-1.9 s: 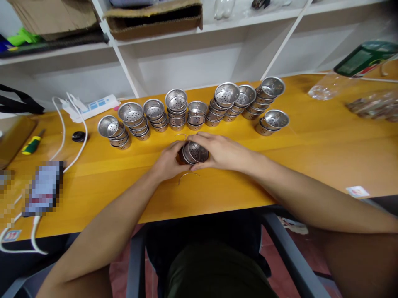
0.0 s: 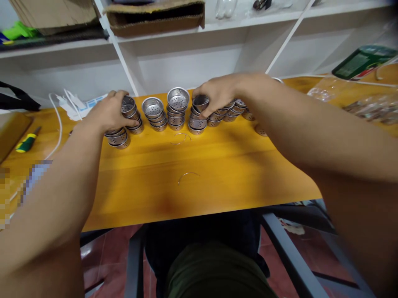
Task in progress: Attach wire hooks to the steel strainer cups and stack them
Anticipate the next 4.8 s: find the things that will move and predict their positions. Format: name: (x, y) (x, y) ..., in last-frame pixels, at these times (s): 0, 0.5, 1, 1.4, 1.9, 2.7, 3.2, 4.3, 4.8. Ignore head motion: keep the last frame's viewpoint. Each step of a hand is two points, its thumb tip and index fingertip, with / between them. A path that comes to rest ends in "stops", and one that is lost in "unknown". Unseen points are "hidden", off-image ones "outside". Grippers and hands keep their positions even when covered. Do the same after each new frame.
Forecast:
steel strainer cup: (277, 81) (277, 81) (277, 81) (277, 81) (287, 76) (277, 89) (229, 136) (227, 130) (243, 120)
steel strainer cup: (267, 96) (267, 96) (267, 96) (267, 96) (267, 96) (267, 99) (215, 139) (220, 138) (220, 137)
steel strainer cup: (261, 104) (261, 104) (261, 104) (261, 104) (261, 104) (261, 107) (211, 143) (178, 140) (179, 143)
steel strainer cup: (256, 109) (256, 109) (256, 109) (256, 109) (256, 109) (256, 113) (206, 146) (173, 152) (174, 154)
steel strainer cup: (251, 115) (251, 115) (251, 115) (251, 115) (251, 115) (252, 119) (200, 148) hidden hidden
left hand: (142, 122)/(126, 95) (141, 106)/(124, 93) (144, 120)/(116, 72) (174, 138)/(177, 122) (175, 147)/(177, 136) (177, 150)/(179, 139) (196, 170)/(192, 131) (190, 154)/(177, 129) (190, 158)/(179, 131)

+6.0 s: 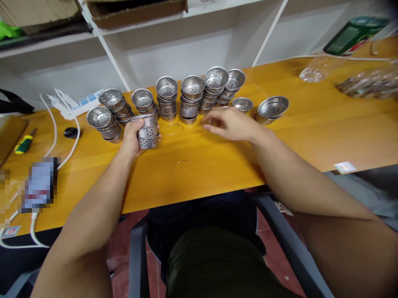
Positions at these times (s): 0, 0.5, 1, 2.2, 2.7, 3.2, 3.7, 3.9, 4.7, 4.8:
steel strainer cup: (215, 123) (231, 117) stops
steel strainer cup: (145, 122) (151, 127) (153, 130) (147, 121) (182, 122) (179, 124) stops
steel strainer cup: (147, 132) (153, 140) (156, 143) (157, 133) stops
steel strainer cup: (149, 143) (155, 147) (158, 149) (155, 140) stops
thin curved wire hook: (180, 161) (180, 167) (188, 141) (190, 119) (194, 111) (193, 109) (195, 106) (193, 110) (187, 120) (187, 120)
left hand: (143, 116)/(152, 121) (162, 137)/(153, 122) (166, 141)/(155, 120) (163, 131)/(141, 107) (194, 134)/(178, 109) (187, 137)/(176, 116) (189, 138)/(176, 114) (186, 136)/(177, 116) (188, 145)/(180, 115) (189, 144)/(180, 117)
right hand: (202, 128)/(201, 125) (183, 159)/(182, 164) (198, 145)/(189, 143) (186, 122)/(189, 121) (187, 113)/(191, 113) (188, 113)/(191, 111) (186, 109)/(190, 107) (185, 110)/(189, 109) (179, 126)/(188, 124) (179, 124)/(189, 122)

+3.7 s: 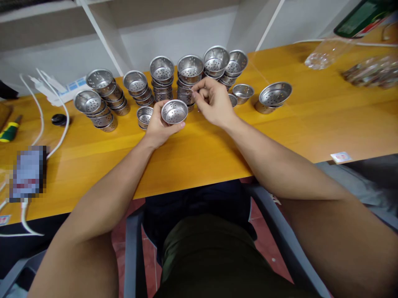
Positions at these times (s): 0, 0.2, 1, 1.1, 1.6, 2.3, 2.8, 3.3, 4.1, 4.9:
steel strainer cup: (174, 112) (174, 111) (176, 113) (175, 113) (175, 115) (176, 113) (179, 117) (181, 120) (175, 117) (176, 118)
thin curved wire hook: (192, 92) (189, 95) (182, 106) (182, 106) (181, 107) (183, 103) (183, 107) (182, 113) (183, 116) (182, 121)
left hand: (185, 127)/(171, 102) (181, 125)/(173, 104) (183, 134)/(175, 102) (184, 133)/(176, 105) (185, 134)/(177, 106) (182, 130)/(176, 107) (190, 134)/(183, 106) (196, 134)/(183, 111) (185, 124)/(179, 114) (192, 135)/(180, 111)
right hand: (182, 95)/(187, 93) (180, 96)/(186, 95) (174, 113)/(184, 111) (174, 111)/(185, 109) (172, 112)/(183, 110) (176, 109)/(181, 107) (176, 114)/(183, 110) (177, 114)/(183, 114) (181, 120)/(185, 114) (182, 132)/(185, 120)

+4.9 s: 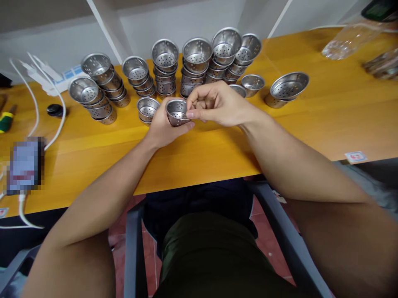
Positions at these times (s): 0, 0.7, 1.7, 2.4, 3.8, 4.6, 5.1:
steel strainer cup: (178, 111) (178, 106) (244, 77) (241, 87) stops
steel strainer cup: (148, 108) (148, 108) (148, 108) (148, 109) (166, 104) (160, 102) (165, 106)
thin curved wire hook: hidden hidden (175, 105) (175, 105) (199, 130) (192, 116) (192, 92)
left hand: (195, 129)/(183, 103) (192, 126)/(176, 95) (195, 136)/(196, 116) (160, 117)/(139, 90) (180, 121)/(165, 94) (179, 122)/(161, 90) (182, 122)/(166, 95)
right hand: (186, 125)/(189, 113) (181, 120)/(174, 110) (229, 95)/(236, 71) (237, 61)/(234, 65) (207, 130)/(208, 131) (202, 123)/(195, 119) (191, 98)/(192, 94)

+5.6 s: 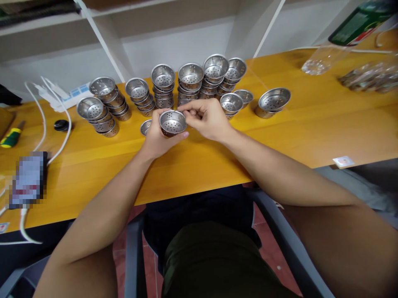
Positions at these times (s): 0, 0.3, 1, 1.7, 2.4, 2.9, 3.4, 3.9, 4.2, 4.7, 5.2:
steel strainer cup: (173, 123) (175, 123) (172, 123) (175, 125) (171, 121) (170, 122) (169, 119) (173, 121) (189, 113) (200, 123) (205, 120)
steel strainer cup: (147, 127) (147, 127) (147, 127) (147, 127) (147, 127) (147, 127) (147, 127) (147, 127) (147, 127) (148, 121) (148, 111)
thin curved wire hook: (180, 111) (181, 112) (181, 122) (182, 125) hidden hidden hidden hidden hidden hidden hidden
thin curved wire hook: (168, 127) (168, 127) (168, 127) (168, 127) (168, 127) (168, 127) (168, 127) (168, 127) (168, 127) (168, 127) (183, 136)
left hand: (187, 139)/(170, 113) (193, 140)/(172, 114) (187, 134)/(174, 116) (190, 139)/(175, 116) (187, 134)/(168, 110) (187, 134)/(167, 110) (185, 134)/(165, 108) (188, 140)/(168, 108) (186, 142)/(166, 101) (161, 132)/(146, 102) (169, 127)/(145, 95)
right hand: (177, 118)/(175, 115) (178, 118)/(173, 111) (176, 125)/(178, 124) (175, 130)/(182, 127) (182, 127)/(175, 110) (185, 122)/(178, 108) (178, 130)/(171, 112) (174, 138)/(169, 110) (184, 132)/(179, 103) (190, 129)/(187, 120) (189, 137)/(185, 140)

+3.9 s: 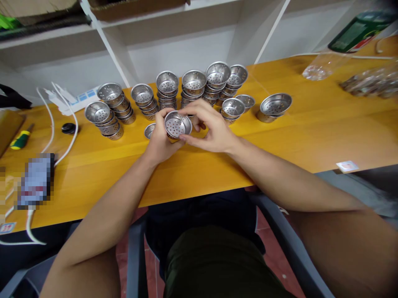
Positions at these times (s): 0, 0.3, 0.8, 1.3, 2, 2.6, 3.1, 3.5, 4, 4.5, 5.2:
steel strainer cup: (178, 125) (193, 117) (203, 127) (208, 124) stops
steel strainer cup: (150, 131) (150, 131) (153, 125) (155, 115) (163, 117) (170, 120) (172, 123) (178, 125) stops
thin curved wire hook: hidden (171, 129) (171, 129) (186, 139) (188, 129) (195, 107) (185, 114) (186, 114) (186, 118) (187, 127) (185, 129)
left hand: (191, 143)/(172, 112) (190, 145)/(170, 105) (165, 135)/(150, 106) (173, 130)/(150, 99) unknown
right hand: (178, 141)/(173, 114) (187, 136)/(182, 108) (193, 132)/(190, 124) (192, 140)/(188, 143) (191, 135)/(186, 131) (189, 108)/(195, 107) (181, 122)/(181, 116) (183, 121)/(182, 116) (182, 122)/(181, 119) (184, 141)/(188, 129) (183, 139)/(185, 127)

